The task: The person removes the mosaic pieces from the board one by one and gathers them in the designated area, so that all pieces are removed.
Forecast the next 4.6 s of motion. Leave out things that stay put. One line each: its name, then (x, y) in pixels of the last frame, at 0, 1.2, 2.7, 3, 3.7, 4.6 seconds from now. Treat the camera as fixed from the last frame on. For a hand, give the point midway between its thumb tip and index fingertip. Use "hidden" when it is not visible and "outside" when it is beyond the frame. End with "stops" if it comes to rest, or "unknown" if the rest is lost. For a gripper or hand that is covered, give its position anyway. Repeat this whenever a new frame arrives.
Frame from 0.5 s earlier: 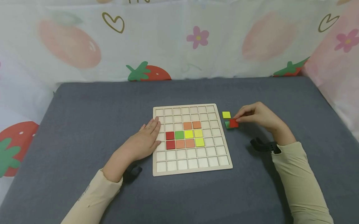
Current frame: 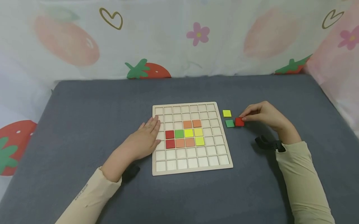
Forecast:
right hand: (235, 117) (234, 118) (236, 116) (236, 116) (228, 115) (214, 115)

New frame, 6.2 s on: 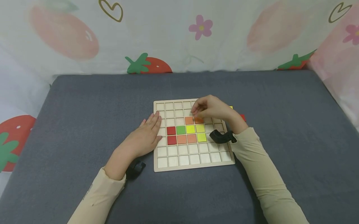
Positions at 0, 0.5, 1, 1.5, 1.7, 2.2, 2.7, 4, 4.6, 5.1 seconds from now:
orange square mosaic tile: (189, 121) (189, 121) (189, 120) (189, 120) (189, 120) (190, 120) (190, 120) (201, 123) (206, 123) (216, 119)
right hand: (191, 115) (188, 118) (188, 119) (188, 119) (187, 118) (187, 118) (187, 117) (198, 119) (203, 119) (212, 116)

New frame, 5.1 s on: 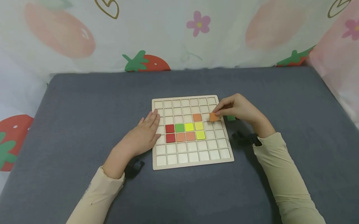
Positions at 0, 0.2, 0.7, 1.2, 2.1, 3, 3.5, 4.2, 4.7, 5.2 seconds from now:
orange square mosaic tile: (214, 117) (216, 116) (222, 115) (226, 115) (232, 113) (238, 111) (240, 111) (245, 111) (248, 112) (250, 113)
right hand: (210, 114) (213, 113) (218, 112) (222, 112) (227, 110) (233, 108) (235, 108) (240, 108) (243, 108) (245, 108)

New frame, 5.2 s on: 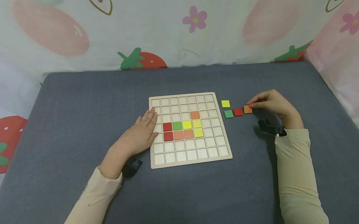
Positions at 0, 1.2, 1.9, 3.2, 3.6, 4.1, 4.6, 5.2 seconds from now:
right hand: (243, 105) (243, 105) (243, 105) (230, 105) (223, 105) (208, 107) (199, 108) (195, 111)

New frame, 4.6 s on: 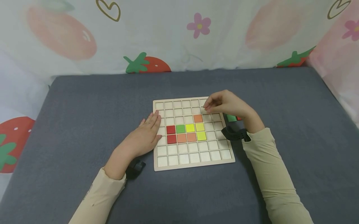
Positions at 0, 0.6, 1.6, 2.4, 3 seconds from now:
right hand: (202, 111) (199, 114) (197, 115) stops

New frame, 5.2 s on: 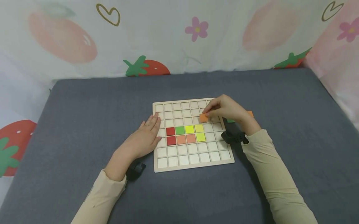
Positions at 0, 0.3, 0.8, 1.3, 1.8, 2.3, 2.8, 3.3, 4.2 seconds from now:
orange square mosaic tile: (204, 118) (208, 117) (214, 116) (222, 115) (229, 116) (238, 116) (250, 117) (256, 118) (260, 115)
right hand: (201, 114) (205, 114) (211, 113) (218, 112) (225, 113) (232, 112) (244, 113) (250, 115) (253, 112)

